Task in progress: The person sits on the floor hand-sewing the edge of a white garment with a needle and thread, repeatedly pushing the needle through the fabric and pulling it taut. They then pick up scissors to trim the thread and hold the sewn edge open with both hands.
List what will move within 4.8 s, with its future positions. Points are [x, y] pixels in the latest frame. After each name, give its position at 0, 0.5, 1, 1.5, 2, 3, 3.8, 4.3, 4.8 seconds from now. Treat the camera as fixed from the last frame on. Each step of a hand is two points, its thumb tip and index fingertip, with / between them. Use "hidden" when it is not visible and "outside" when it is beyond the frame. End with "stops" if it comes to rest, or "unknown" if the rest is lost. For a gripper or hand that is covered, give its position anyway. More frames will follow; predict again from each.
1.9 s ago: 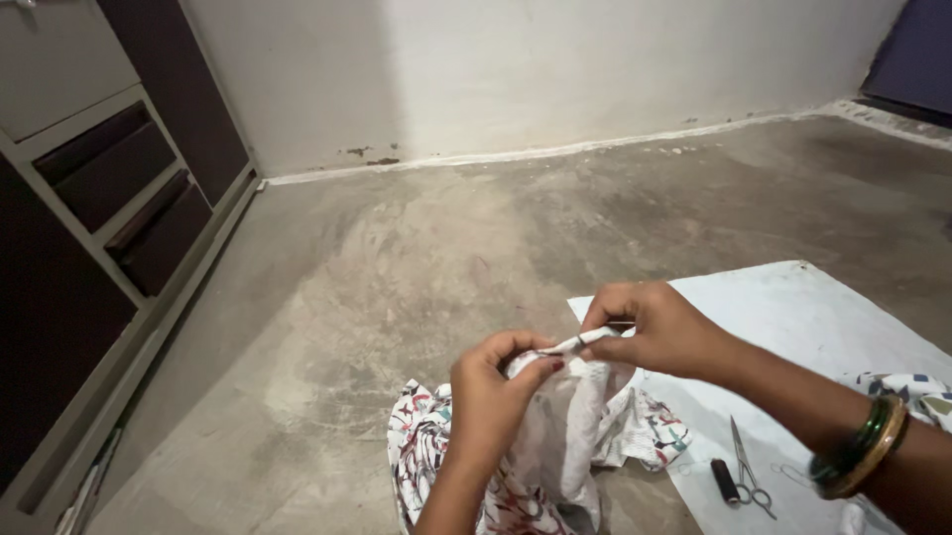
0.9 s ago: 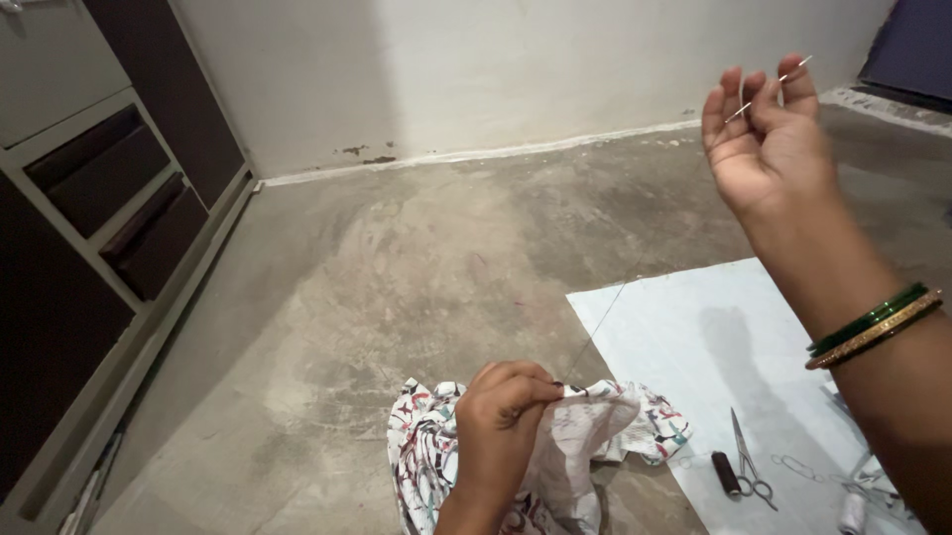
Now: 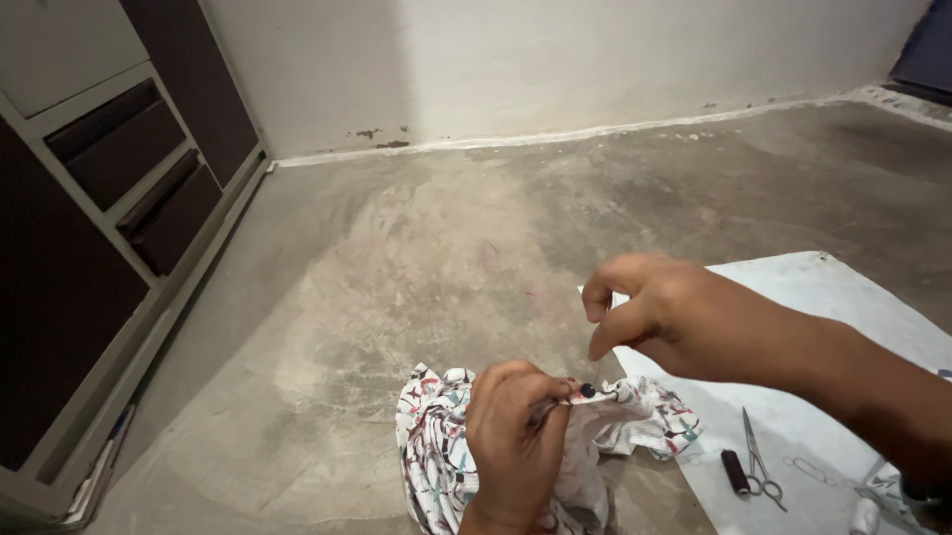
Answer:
sewing needle with dark thread: [592, 361] [587, 370] [575, 376] hidden hidden hidden [604, 359] [602, 353] [600, 346]
left hand: [566, 394]/[557, 388] [564, 391]/[557, 384] [555, 392]/[556, 375] [554, 382]/[553, 361] [568, 383]/[570, 373] [557, 379]/[573, 375] [564, 382]/[575, 372] [570, 374]/[580, 369] [558, 366]/[571, 363]
right hand: [625, 338]/[589, 355] [622, 344]/[593, 361] [614, 370]/[582, 374] [590, 395]/[580, 373] [607, 390]/[590, 370] [584, 384]/[590, 371] [606, 365]/[603, 369] [609, 370]/[599, 371] [601, 355]/[591, 354]

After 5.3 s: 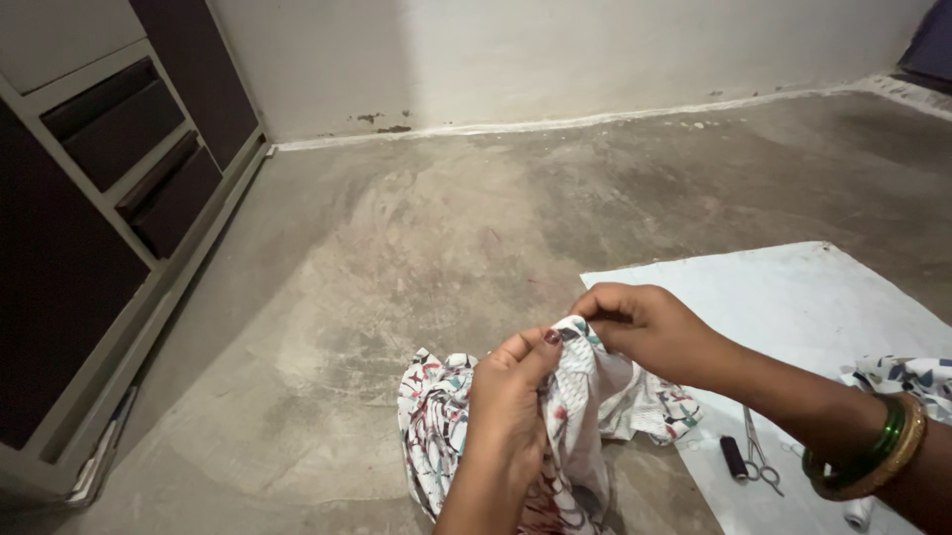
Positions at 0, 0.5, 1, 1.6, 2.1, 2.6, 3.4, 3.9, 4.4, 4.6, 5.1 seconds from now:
white patterned garment: [562, 425] [567, 414] [563, 410] [562, 403] [567, 413] [566, 412] [559, 410] stops
sewing needle with dark thread: [589, 320] [584, 286] [585, 281] [566, 297] [549, 312] [549, 277] [581, 284] [602, 271] [632, 199] [629, 209] [622, 317]
left hand: [553, 339]/[562, 330] [557, 307]/[563, 297] [551, 285]/[562, 280] [539, 300]/[551, 298] [547, 313]/[552, 305] [540, 321]/[542, 321] [533, 323]/[536, 322] [522, 324]/[525, 323] [516, 321]/[518, 324] [511, 325]/[512, 328] [516, 330]/[508, 323]
right hand: [590, 332]/[570, 327] [585, 294]/[570, 288] [588, 277]/[567, 254] [583, 299]/[563, 262] [572, 324]/[567, 321] [575, 250]/[570, 250] [576, 345]/[580, 318] [597, 284]/[607, 299] [659, 193]/[656, 222] [654, 203]/[651, 233] [629, 315]/[627, 322]

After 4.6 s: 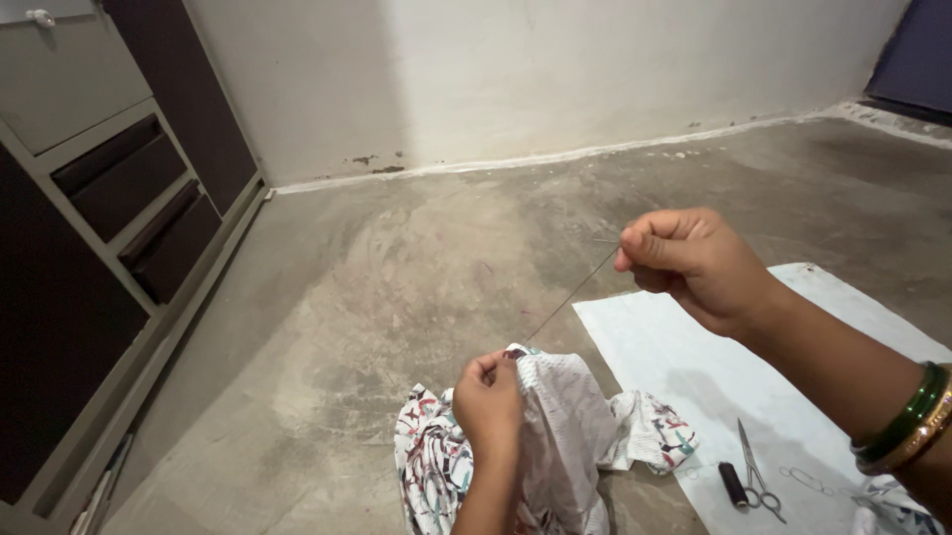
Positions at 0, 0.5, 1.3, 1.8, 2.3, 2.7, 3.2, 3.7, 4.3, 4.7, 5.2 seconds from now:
white patterned garment: [550, 443] [551, 443] [564, 443] [563, 445] [560, 445] [560, 447] [560, 447] [559, 447] [567, 447] [572, 449] [564, 446]
sewing needle with dark thread: [611, 241] [614, 345] [574, 357] [571, 361] [564, 364] [568, 358] [566, 366] [558, 369] [563, 368] [563, 367] [545, 354]
left hand: [506, 357]/[508, 359] [511, 361]/[503, 355] [540, 364]/[541, 347] [541, 364]/[536, 344] [540, 366]/[533, 347] [540, 365]/[526, 343] [541, 367]/[534, 352] [538, 370]/[531, 358] [544, 370]/[545, 363] [551, 374]/[555, 370] [539, 364]/[544, 353]
right hand: [634, 235]/[634, 263] [620, 342]/[619, 350] [584, 364]/[574, 351] [592, 366]/[580, 357] [576, 372]/[567, 366] [591, 364]/[576, 356] [583, 371]/[571, 361] [573, 377]/[564, 371] [578, 375]/[572, 374] [576, 372]/[571, 372] [582, 348]/[564, 343]

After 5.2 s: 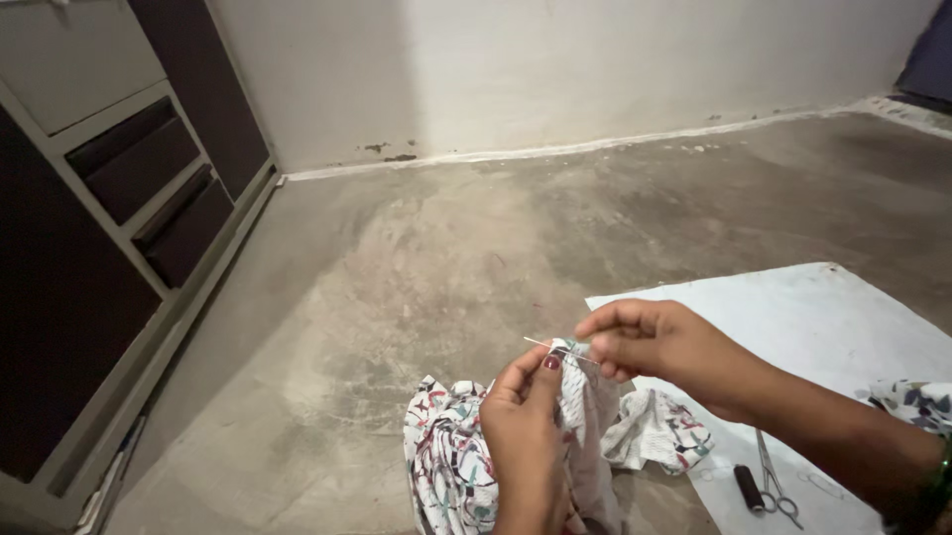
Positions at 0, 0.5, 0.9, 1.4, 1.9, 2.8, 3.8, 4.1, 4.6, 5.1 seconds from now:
sewing needle with dark thread: [559, 349] [570, 333] [558, 343] [580, 309] [590, 329] [587, 343] [589, 348] [587, 351] [596, 327] [615, 310]
left hand: [554, 359]/[558, 348] [564, 369]/[561, 350] [570, 369]/[547, 338] [578, 369]/[551, 335] [560, 367]/[539, 342] [557, 369]/[536, 342] [565, 370]/[542, 342] [564, 369]/[541, 342] [563, 368]/[538, 344] [558, 365]/[533, 340]
right hand: [598, 344]/[579, 339] [581, 340]/[574, 336] [563, 348]/[549, 337] [583, 298]/[583, 299] [619, 322]/[588, 326] [600, 350]/[582, 335] [601, 343]/[592, 342] [596, 351]/[581, 342] [602, 337]/[579, 322] [629, 307]/[607, 305]

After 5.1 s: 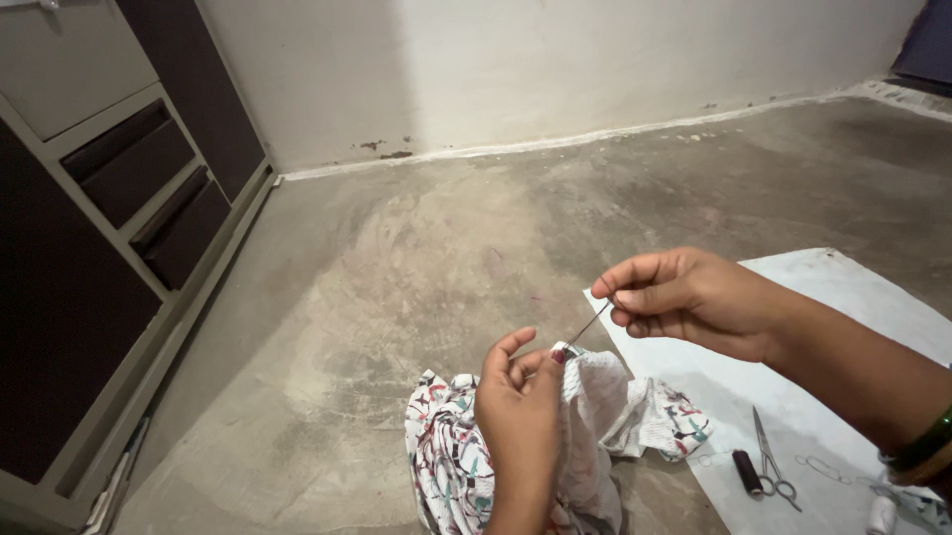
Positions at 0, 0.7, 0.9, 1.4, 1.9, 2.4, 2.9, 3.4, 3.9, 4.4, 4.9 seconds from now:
sewing needle with dark thread: [610, 300] [600, 252] [610, 206] [613, 304] [603, 296] [624, 219] [619, 234] [608, 261] [608, 245] [603, 318] [575, 351]
left hand: [554, 356]/[530, 332] [556, 364]/[547, 351] [555, 369]/[548, 356] [551, 365]/[543, 354] stops
right hand: [624, 297]/[602, 296] [599, 257]/[590, 266] [613, 213]/[599, 225] [620, 313]/[612, 279] [604, 310]/[616, 334] [616, 220]/[605, 255] [606, 239]/[599, 277] [592, 272]/[595, 308] [594, 250]/[602, 289] [606, 327]/[591, 328] [590, 356]/[595, 361]

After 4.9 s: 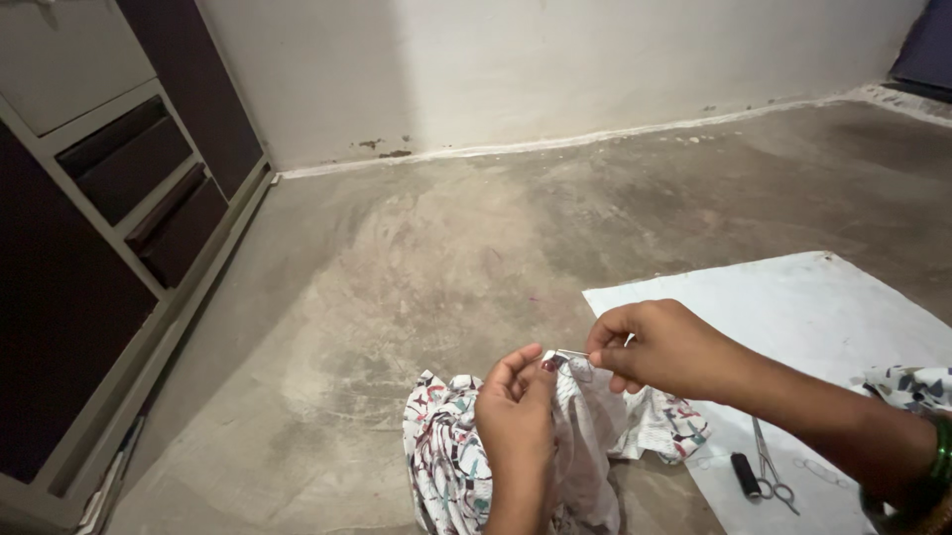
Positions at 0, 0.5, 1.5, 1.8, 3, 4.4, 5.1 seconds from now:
white patterned garment: [568, 441] [568, 443] [566, 442] [566, 442] [588, 449] [572, 441] [571, 443]
right hand: [590, 358]/[594, 363] [592, 366]/[590, 374] [576, 364]/[577, 374] [577, 365]/[578, 374] [566, 360]/[568, 368] [592, 353]/[577, 345] [590, 325]/[576, 325]

